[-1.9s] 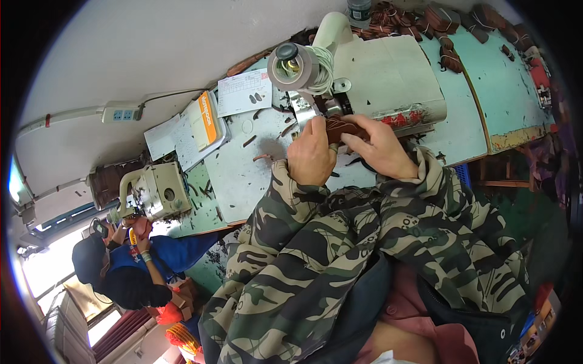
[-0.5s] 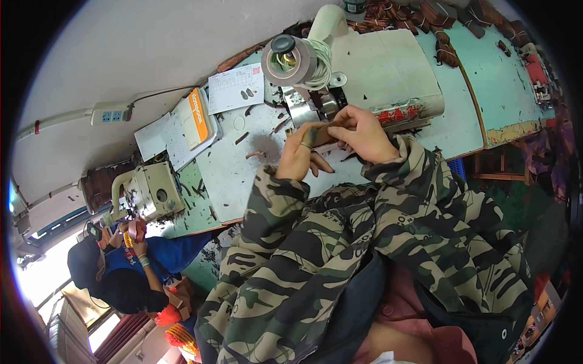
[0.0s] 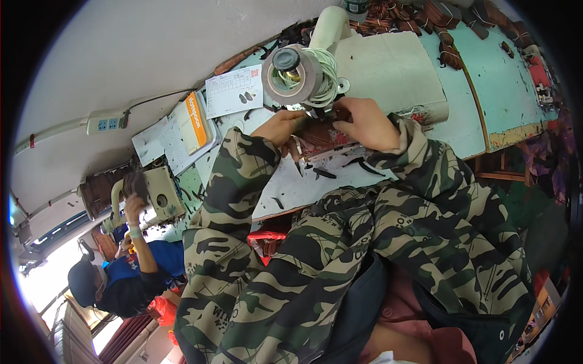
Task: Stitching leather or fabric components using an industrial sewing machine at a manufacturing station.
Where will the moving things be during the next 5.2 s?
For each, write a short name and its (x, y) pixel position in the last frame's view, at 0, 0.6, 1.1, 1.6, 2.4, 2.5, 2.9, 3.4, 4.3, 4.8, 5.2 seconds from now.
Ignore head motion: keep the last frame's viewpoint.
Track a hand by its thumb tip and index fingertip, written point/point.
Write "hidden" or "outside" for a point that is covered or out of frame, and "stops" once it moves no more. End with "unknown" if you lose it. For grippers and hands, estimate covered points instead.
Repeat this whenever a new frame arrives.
small stack of brown leather strips: (315, 135) (316, 134) (307, 137) (307, 136) (308, 134) (316, 130) (307, 133) (342, 129) (382, 97) (344, 137) (341, 137)
left hand: (298, 120)/(307, 126) (307, 118)/(313, 125) (294, 123)/(300, 129) (297, 130)/(298, 137) (301, 123)/(302, 135) (305, 127)/(304, 139) (302, 123)/(309, 129) (305, 121)/(309, 125) (383, 150)/(369, 122) (346, 149)/(343, 126) (327, 144)/(338, 137)
right hand: (337, 116)/(337, 110) (348, 123)/(341, 113) (350, 120)/(344, 111) (362, 127)/(357, 120) (352, 132)/(346, 124) (346, 124)/(342, 116) (358, 151)/(353, 144) (358, 120)/(354, 112) (385, 108)/(385, 97) (349, 147)/(351, 122) (343, 138)/(340, 137)

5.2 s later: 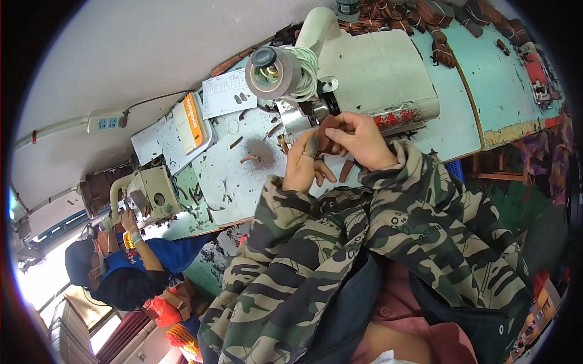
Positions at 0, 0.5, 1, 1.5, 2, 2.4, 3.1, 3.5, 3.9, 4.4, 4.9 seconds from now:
small stack of brown leather strips: (327, 130) (294, 135) (301, 134) (309, 128) (327, 113) (330, 112) (352, 112) (364, 91) (275, 185) (296, 220) (390, 201)
left hand: (313, 137)/(325, 131) (284, 124)/(291, 132) (290, 121)/(298, 127) (296, 120)/(305, 124) (286, 124)/(295, 129) (289, 123)/(298, 126) (244, 119)/(237, 114) (247, 136)/(242, 135) (267, 180)/(270, 171) (292, 206)/(292, 203) (383, 218)/(382, 207)
right hand: (329, 131)/(327, 131) (326, 120)/(327, 115) (329, 116)/(325, 110) (336, 122)/(329, 109) (340, 113)/(338, 107) (338, 116)/(334, 103) (375, 118)/(369, 105) (376, 102)/(373, 88) (279, 199)/(273, 183) (298, 229)/(297, 224) (395, 200)/(395, 200)

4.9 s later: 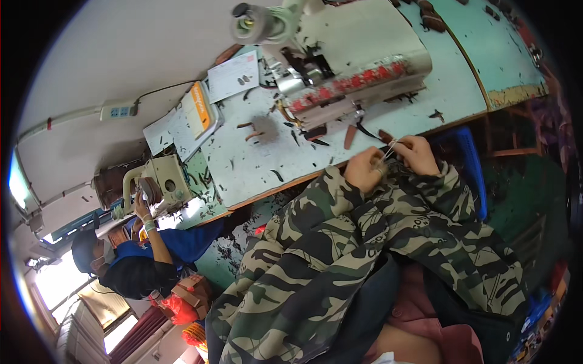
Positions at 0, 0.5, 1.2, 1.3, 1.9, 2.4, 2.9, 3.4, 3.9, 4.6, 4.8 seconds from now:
left hand: (383, 166)/(381, 156) (336, 153)/(336, 145) (365, 319)/(366, 318) (376, 318)/(378, 316) (331, 355)/(331, 354) outside (209, 349)/(209, 348) (175, 332)/(173, 331) (184, 328)/(185, 327) (184, 319)/(186, 320) (184, 323)/(186, 323)
right hand: (394, 146)/(395, 149) (427, 176)/(428, 172) (331, 275)/(332, 268) (322, 296)/(322, 290) (293, 361)/(292, 358) outside (209, 363)/(209, 363) (183, 335)/(183, 334) (181, 326)/(181, 325) (180, 319)/(179, 318) (182, 318)/(181, 319)

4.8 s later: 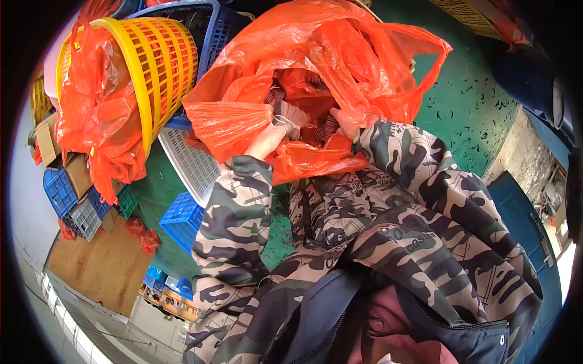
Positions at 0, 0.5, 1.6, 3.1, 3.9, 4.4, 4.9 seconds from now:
bunch of tied brown leather bundles: (290, 118) (276, 146) (277, 146) (277, 245) (280, 319) (464, 66) (461, 15)
left hand: (295, 125)/(281, 112) (255, 161)/(259, 153) (265, 161)/(269, 143) (269, 285)/(251, 224) (278, 332)/(258, 272) (482, 74)/(413, 35) (486, 14)/(422, 19)
right hand: (333, 127)/(327, 98) (310, 126)/(315, 108) (266, 141)/(263, 133) (279, 212)/(284, 197) (270, 325)/(258, 302) unknown

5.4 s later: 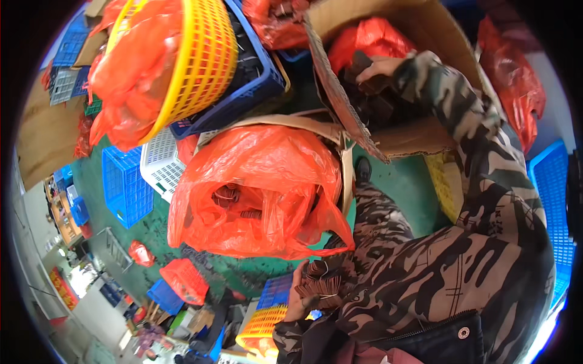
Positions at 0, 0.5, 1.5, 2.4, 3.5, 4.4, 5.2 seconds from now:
bunch of tied brown leather bundles: (321, 282) (224, 301) (155, 303) (150, 325) outside outside outside
banded bundle of brown leather strips: (369, 73) (204, 342) (127, 306) (133, 322) (175, 350) outside (196, 360)
left hand: (319, 295)/(306, 259) (207, 349)/(203, 332) (133, 324)/(134, 317) (137, 338)/(137, 334) outside outside outside
right hand: (355, 77)/(352, 80) outside (116, 320)/(119, 320) (126, 331)/(129, 331) (171, 360)/(172, 359) outside outside

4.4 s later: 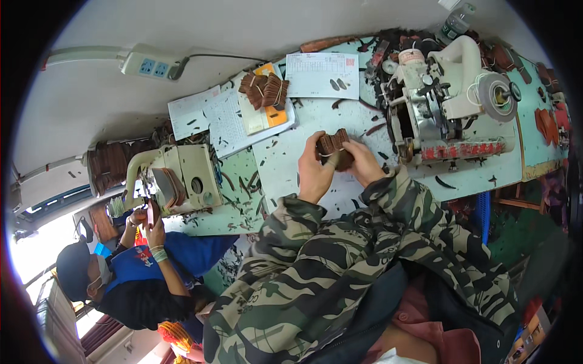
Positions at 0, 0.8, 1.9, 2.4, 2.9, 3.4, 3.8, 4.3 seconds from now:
banded bundle of brown leather strips: (334, 150) (349, 187) (358, 154) (354, 151) (354, 151) (354, 151) hidden hidden
left hand: (334, 149)/(329, 138) (357, 218)/(352, 213) (370, 169)/(371, 152) (421, 194)/(432, 187) (461, 211)/(471, 204) (466, 240)/(466, 239) (465, 190)/(463, 188) (463, 194)/(462, 192)
right hand: (342, 142)/(334, 144) (328, 155)/(334, 158) (370, 202)/(368, 195) (500, 162)/(510, 160) (502, 177)/(503, 177) (471, 242)/(469, 240) (455, 245)/(451, 246) (457, 238)/(453, 239)

